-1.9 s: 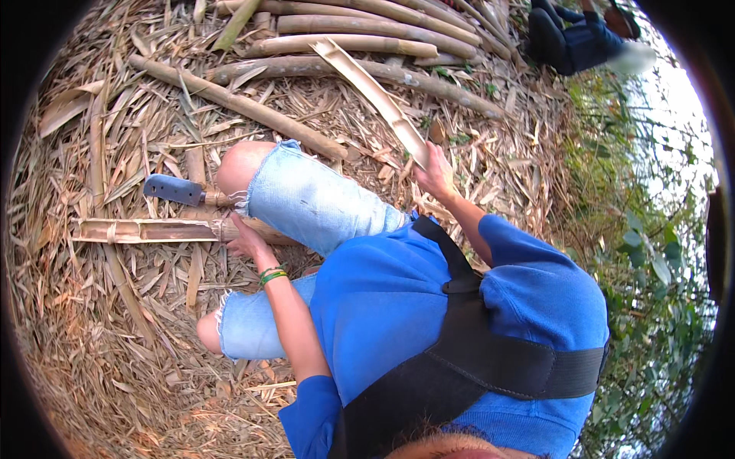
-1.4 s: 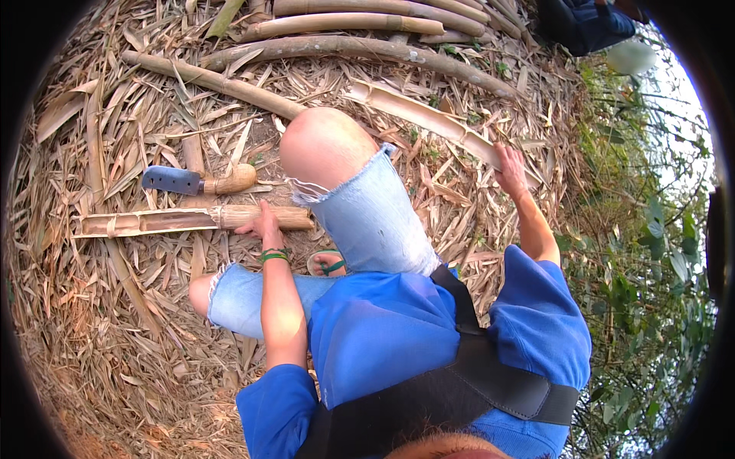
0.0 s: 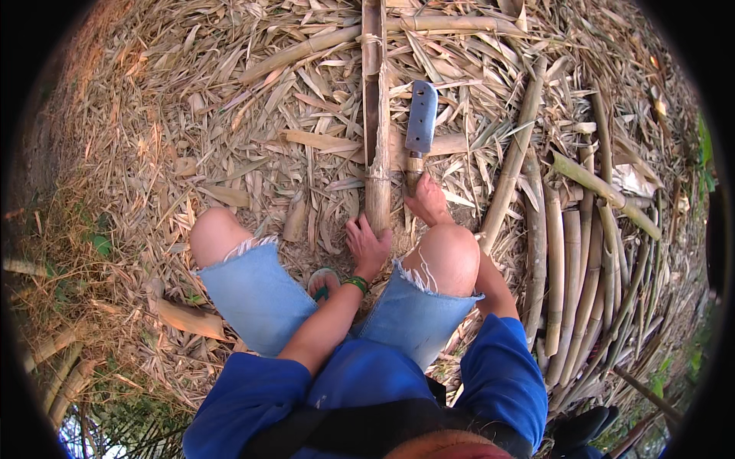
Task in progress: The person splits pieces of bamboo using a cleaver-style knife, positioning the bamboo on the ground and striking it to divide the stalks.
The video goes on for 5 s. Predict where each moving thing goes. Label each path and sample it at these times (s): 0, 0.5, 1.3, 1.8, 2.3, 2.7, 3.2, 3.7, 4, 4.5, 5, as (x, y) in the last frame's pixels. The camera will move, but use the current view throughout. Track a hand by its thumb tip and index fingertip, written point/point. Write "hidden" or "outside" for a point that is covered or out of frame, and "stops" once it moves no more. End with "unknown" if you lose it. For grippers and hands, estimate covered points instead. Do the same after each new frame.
cleaver with wooden handle: (418, 140) (452, 148) (414, 11) outside (374, 46) (356, 44) (383, 32) (383, 58) (374, 45) (394, 96) (396, 86)
dry tan bamboo stalk: (376, 120) (371, 130) (367, 110) (369, 109) (373, 112) (371, 119) (382, 102) (387, 127) (383, 112) (382, 88) (394, 86)
left hand: (385, 230)/(361, 212) (383, 227)/(356, 207) (395, 233)/(361, 224) (395, 234)/(370, 231) (395, 237)/(372, 231) (398, 241)/(372, 232) (398, 238)/(370, 227) (397, 239)/(373, 231) (401, 230)/(376, 222) (402, 207)/(377, 203) (402, 212)/(380, 212)
right hand: (408, 195)/(427, 175) (444, 171)/(443, 172) (397, 62)/(408, 65) outside (368, 66)/(371, 71) (359, 72)/(367, 71) (372, 61)/(387, 63) (363, 82)/(377, 85) (365, 90)/(382, 83) (389, 125)/(396, 121) (375, 95)/(382, 95)

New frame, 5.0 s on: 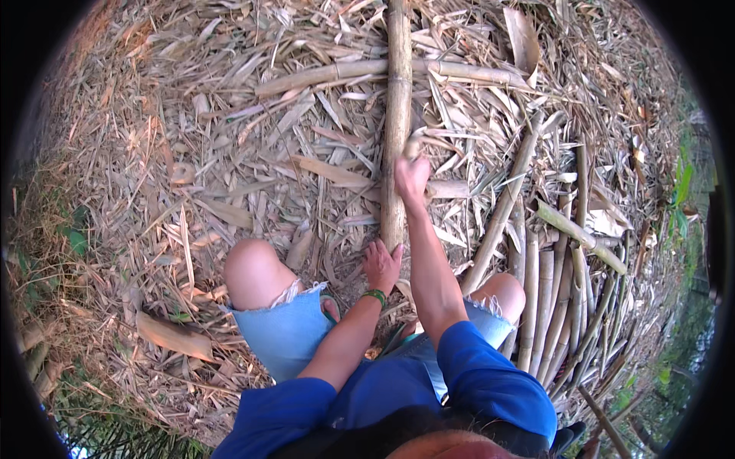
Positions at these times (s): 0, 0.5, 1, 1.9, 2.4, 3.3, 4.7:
cleaver with wooden handle: (413, 138) (431, 69) (419, 134) (408, 203) stops
dry tan bamboo stalk: (397, 129) (378, 129) (367, 126) (358, 169) (363, 166) (384, 184) (478, 380)
thin bamboo sliver: hidden hidden (413, 58) (412, 60) (404, 71) (505, 179) hidden
short brown bamboo piece: hidden hidden hidden hidden hidden (441, 155) (461, 364)
left hand: (394, 248)/(373, 246) (390, 248)/(370, 247) (393, 250)/(369, 247) (384, 265)/(347, 256) (387, 270)/(356, 257) (411, 237)/(391, 214) (435, 326)/(436, 312)
right hand: (394, 143)/(398, 144) (416, 120)/(417, 117) (408, 165)/(406, 172) (413, 98)/(433, 90) (410, 106)/(416, 107) (463, 212)/(472, 186) (453, 403)/(475, 398)

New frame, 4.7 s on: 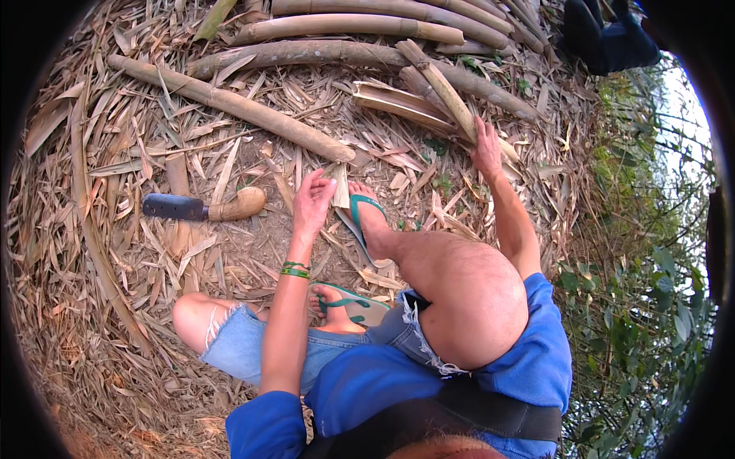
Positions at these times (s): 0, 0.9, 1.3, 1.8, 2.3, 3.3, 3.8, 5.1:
cleaver with wooden handle: (200, 208) (198, 210) (194, 213) (194, 213) (194, 213) (192, 223) (205, 198) (152, 162)
dry tan bamboo stalk: (454, 103) (458, 129) (402, 151) hidden hidden hidden hidden hidden
green bamboo stalk: (218, 16) (218, 16) (218, 16) (218, 16) outside (112, 300) (104, 292) hidden
left hand: (334, 182)/(323, 171) (265, 209)/(255, 195) (243, 218)/(227, 211) (300, 197)/(250, 192) (310, 197)/(260, 189) (203, 237)/(202, 245) (218, 233)/(218, 243) unknown
right hand: (478, 144)/(477, 116) (457, 162)/(460, 137) (382, 67)/(384, 49) (256, 30)/(270, 23) (192, 24)/(199, 23) (228, 240)/(206, 212) (247, 208)/(234, 188) (181, 194)/(182, 184)

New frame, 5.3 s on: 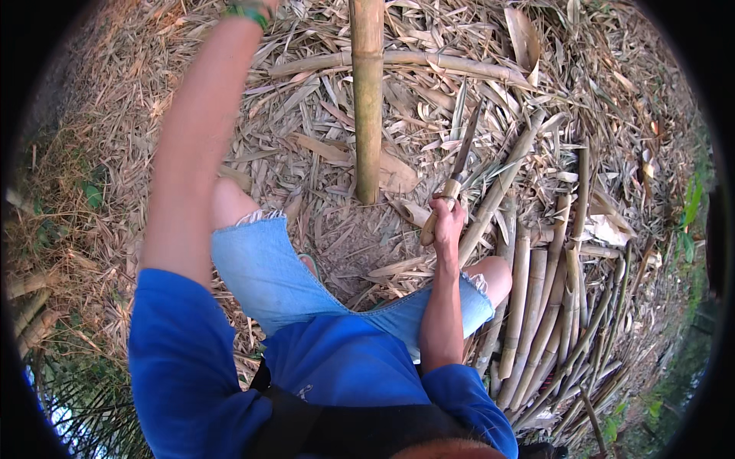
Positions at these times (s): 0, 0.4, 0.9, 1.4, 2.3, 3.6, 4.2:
cleaver with wooden handle: (457, 174) (447, 176) (431, 140) (391, 132) (377, 83) (372, 91) (382, 91)
green bamboo stalk: hidden (385, 76) (372, 112) (371, 111) (370, 109) (376, 112) (383, 113)
right hand: (436, 201)/(438, 199) (423, 204)/(443, 191) (408, 180)/(413, 180) (374, 164)/(381, 167) (372, 106)/(381, 109) (359, 119)/(373, 121) (369, 117)/(384, 117)

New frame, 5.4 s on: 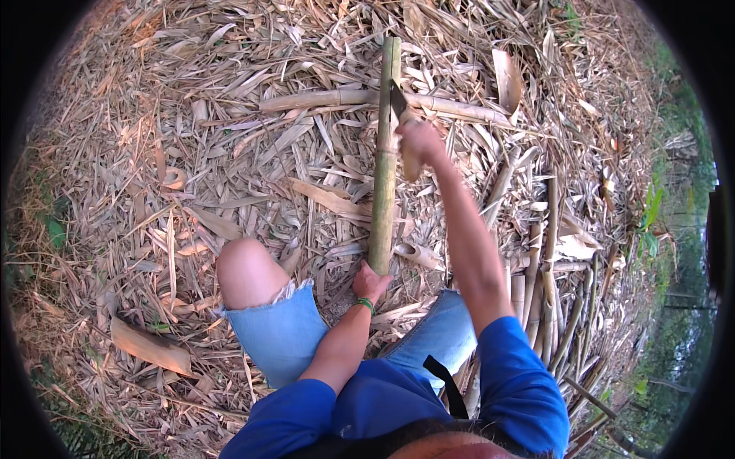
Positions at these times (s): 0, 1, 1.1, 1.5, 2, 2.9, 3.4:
cleaver with wooden handle: (404, 120) (391, 182) (407, 165) (437, 162) (439, 120) (396, 164) (410, 148)
green bamboo stalk: (386, 155) (393, 155) (393, 159) (386, 126) (388, 135) stops
left hand: (393, 276)/(369, 263) (393, 275)/(369, 264) (393, 273)/(370, 263) (393, 233)/(369, 223) (389, 247)/(368, 245) stops
right hand: (401, 155)/(403, 139) (392, 208)/(402, 198) (395, 202)/(405, 193) (420, 198)/(427, 196) (420, 164)/(425, 161) (386, 188)/(391, 189) (390, 186)/(400, 179)

